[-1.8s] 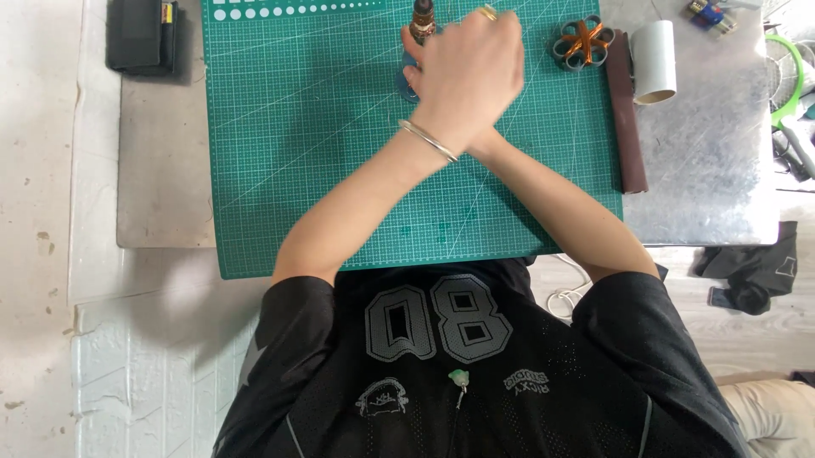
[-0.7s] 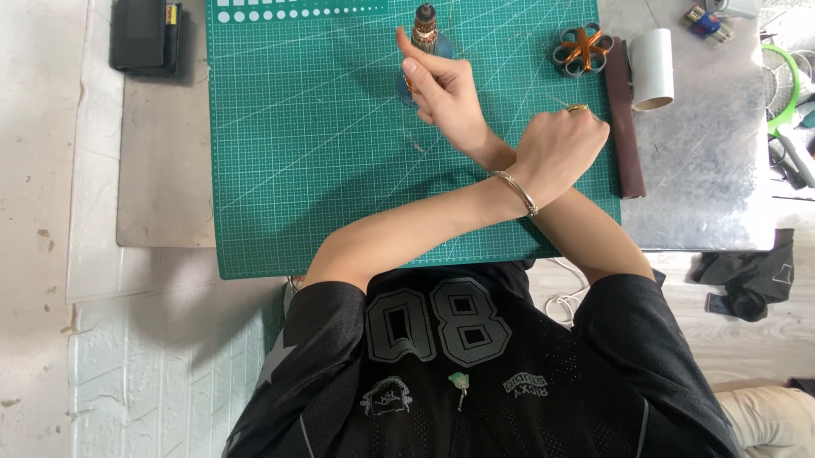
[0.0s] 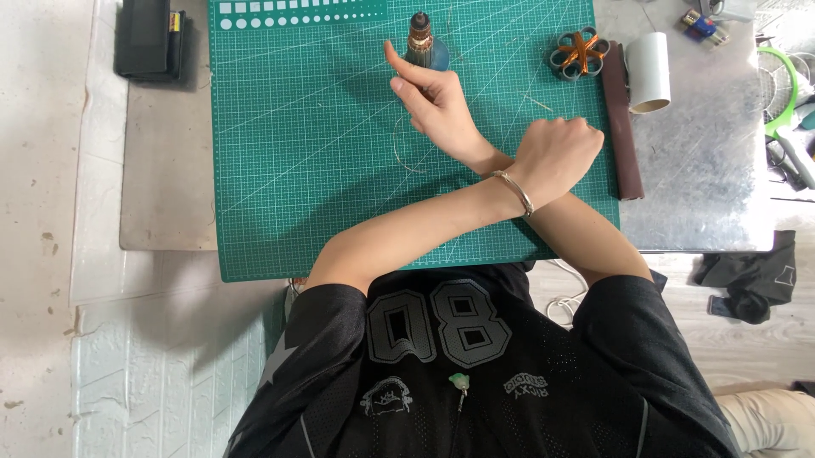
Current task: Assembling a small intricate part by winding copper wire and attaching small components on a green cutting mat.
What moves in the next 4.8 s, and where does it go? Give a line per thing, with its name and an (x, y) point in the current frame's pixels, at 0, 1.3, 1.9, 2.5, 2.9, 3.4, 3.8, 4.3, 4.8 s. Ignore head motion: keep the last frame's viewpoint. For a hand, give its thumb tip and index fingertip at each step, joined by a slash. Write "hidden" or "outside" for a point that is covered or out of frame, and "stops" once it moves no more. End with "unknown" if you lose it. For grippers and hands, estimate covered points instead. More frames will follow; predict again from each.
thin copper wire strand: (466, 76) (487, 81) (479, 75) (458, 65) (458, 47) (433, 48) (410, 50) (419, 46) (420, 40)
left hand: (561, 141)/(572, 160) (582, 160)/(596, 179) (588, 157)/(598, 177) (588, 161)/(590, 177) (593, 140)/(570, 132) (394, 36)/(391, 13) (398, 50)/(402, 64) (390, 50)/(402, 63) (348, 32)/(361, 44)
right hand: (397, 82)/(385, 47) (382, 98)/(372, 62) (372, 117)/(357, 80) (363, 147)/(347, 105) (367, 140)/(355, 97) (378, 146)/(374, 120) (384, 158)/(382, 117) (457, 56)/(453, 44) (481, 25)/(478, 41)

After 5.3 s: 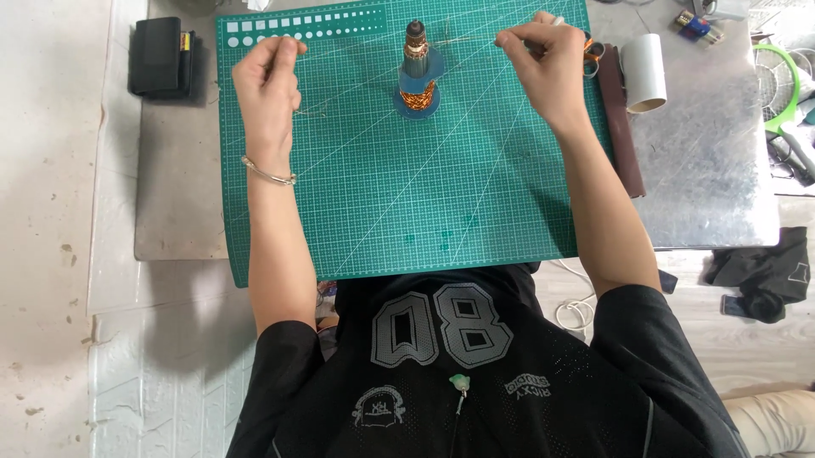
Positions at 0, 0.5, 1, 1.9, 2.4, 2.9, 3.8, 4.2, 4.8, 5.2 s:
left hand: (290, 41)/(308, 52) (246, 39)/(259, 42) (261, 60)/(271, 70) (321, 104)/(295, 54) (409, 49)/(400, 48) (384, 55)/(386, 67) (398, 69)/(407, 78) (406, 25)/(413, 45) outside/(486, 29) (542, 51)/(528, 80)
right hand: (498, 34)/(499, 54) (530, 20)/(530, 41) (550, 40)/(552, 49) (560, 13)/(547, 18) (437, 54)/(432, 51) (463, 40)/(461, 44) (435, 95)/(433, 97) (430, 97)/(431, 99) (424, 108)/(423, 114) (396, 106)/(387, 113)

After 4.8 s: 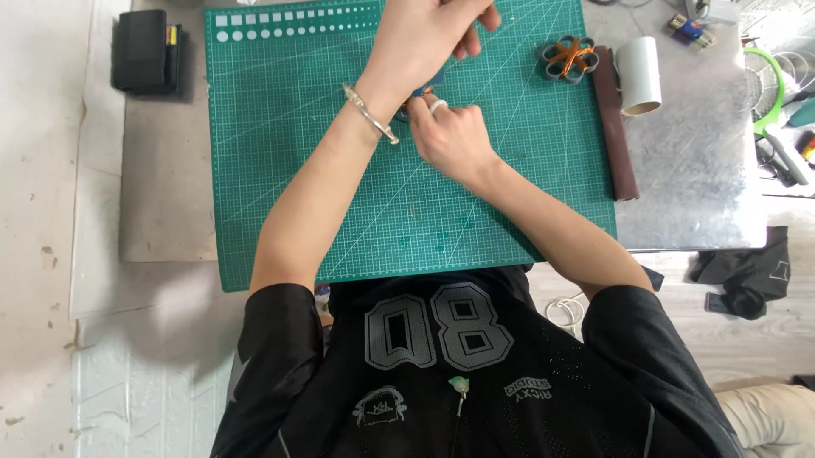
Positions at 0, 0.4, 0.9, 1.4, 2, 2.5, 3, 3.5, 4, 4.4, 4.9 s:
thin copper wire strand: (420, 60) (421, 60) (419, 55) (414, 52) (413, 54) (412, 54) (414, 55) (414, 56) (412, 57) (405, 70) (408, 65)
left hand: outside/(490, 30) (547, 54)/(531, 83) (555, 95)/(522, 114) (536, 172)/(548, 131) (412, 75)/(400, 86) (384, 49)/(381, 78) (345, 53)/(349, 75) (306, 71)/(309, 97) (247, 74)/(253, 103) (201, 92)/(215, 114) (177, 106)/(190, 121)
right hand: (423, 109)/(422, 114) (394, 106)/(386, 113) (352, 112)/(364, 98) (384, 119)/(378, 94) (433, 51)/(415, 41) (431, 44)/(436, 49) (488, 46)/(488, 52) (574, 34)/(570, 43) (653, 34)/(646, 42) (706, 41)/(695, 47) (727, 41)/(716, 48)

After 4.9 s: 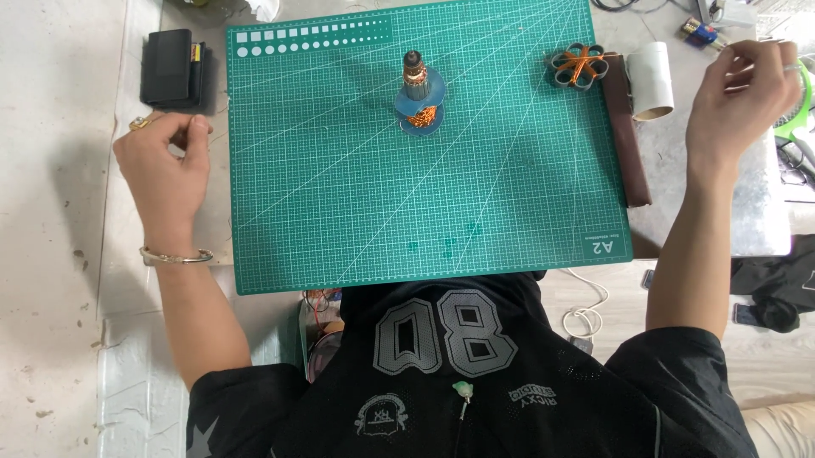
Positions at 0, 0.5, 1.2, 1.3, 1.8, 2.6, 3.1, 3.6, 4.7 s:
blue spool assembly with copper coils and upright shaft: (419, 94) (419, 99) (418, 99) (422, 102) (434, 110) stops
thin copper wire strand: (415, 78) (416, 82) (383, 97) (385, 100) (387, 106) (431, 100) (440, 99) (441, 101) (439, 93)
left hand: (197, 120)/(209, 134) (212, 136)/(223, 151) (214, 151)/(217, 172) (216, 155)/(218, 175) (193, 171)/(200, 185) (264, 99)/(276, 100) (419, 103)/(420, 108) (420, 94)/(414, 106) (417, 90)/(419, 96)
right hand: (739, 47)/(728, 54) (638, 61)/(619, 53) (408, 118)/(416, 97) (417, 119)/(419, 101) (431, 132)/(420, 105) (480, 88)/(462, 60) (463, 104)/(462, 104) (458, 115)/(453, 113) (457, 108)/(455, 93)

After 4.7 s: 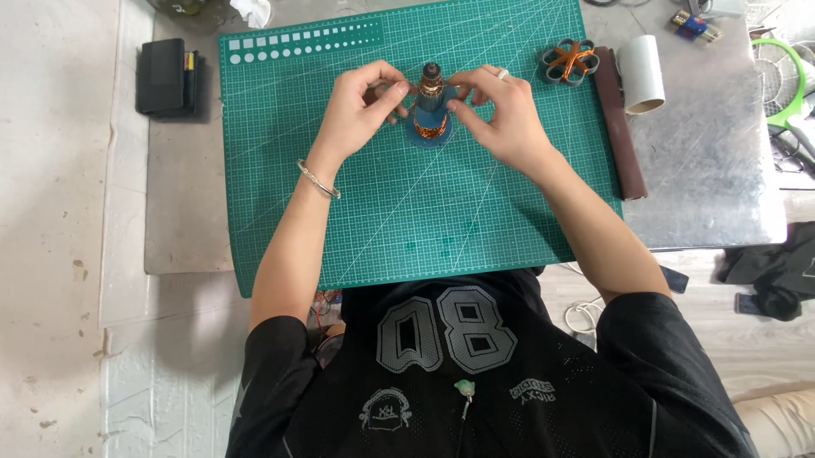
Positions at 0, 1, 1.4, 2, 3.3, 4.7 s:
thin copper wire strand: (430, 89) (429, 89) (430, 88) (431, 90) (441, 114) (436, 115)
left hand: (409, 86)/(410, 92) (404, 86)/(406, 94) (381, 71)/(380, 86) (398, 109)/(406, 124) (432, 109)/(434, 117) (431, 105)/(437, 120)
right hand: (449, 103)/(447, 89) (451, 95)/(453, 92) (472, 81)/(470, 85) (462, 94)/(461, 84) (450, 103)/(446, 98) (443, 112)/(434, 113)

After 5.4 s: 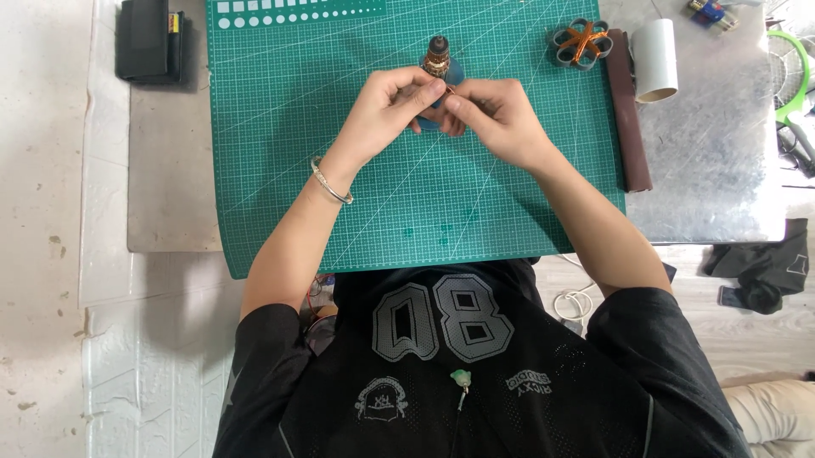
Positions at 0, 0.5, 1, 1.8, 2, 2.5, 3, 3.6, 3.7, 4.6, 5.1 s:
thin copper wire strand: (448, 89) (463, 97) (460, 83) (454, 60) (447, 59) (447, 60) (440, 67) stops
left hand: (444, 87)/(448, 103) (451, 107)/(462, 103) (434, 93)/(437, 102) (406, 66)/(409, 80) (382, 53)/(387, 61) (361, 46)/(364, 56) (342, 60)/(346, 71) (300, 68)/(304, 79) (296, 76)/(300, 91) (431, 69)/(432, 72) (422, 71)/(423, 78)
right hand: (447, 102)/(445, 122) (471, 88)/(467, 104) (498, 60)/(485, 77) (540, 29)/(536, 48) (543, 25)/(537, 47) (522, 54)/(529, 66) (532, 73)/(533, 87) (566, 84)/(568, 97) (571, 84)/(571, 96) (451, 67)/(451, 69) (451, 69)/(453, 87)

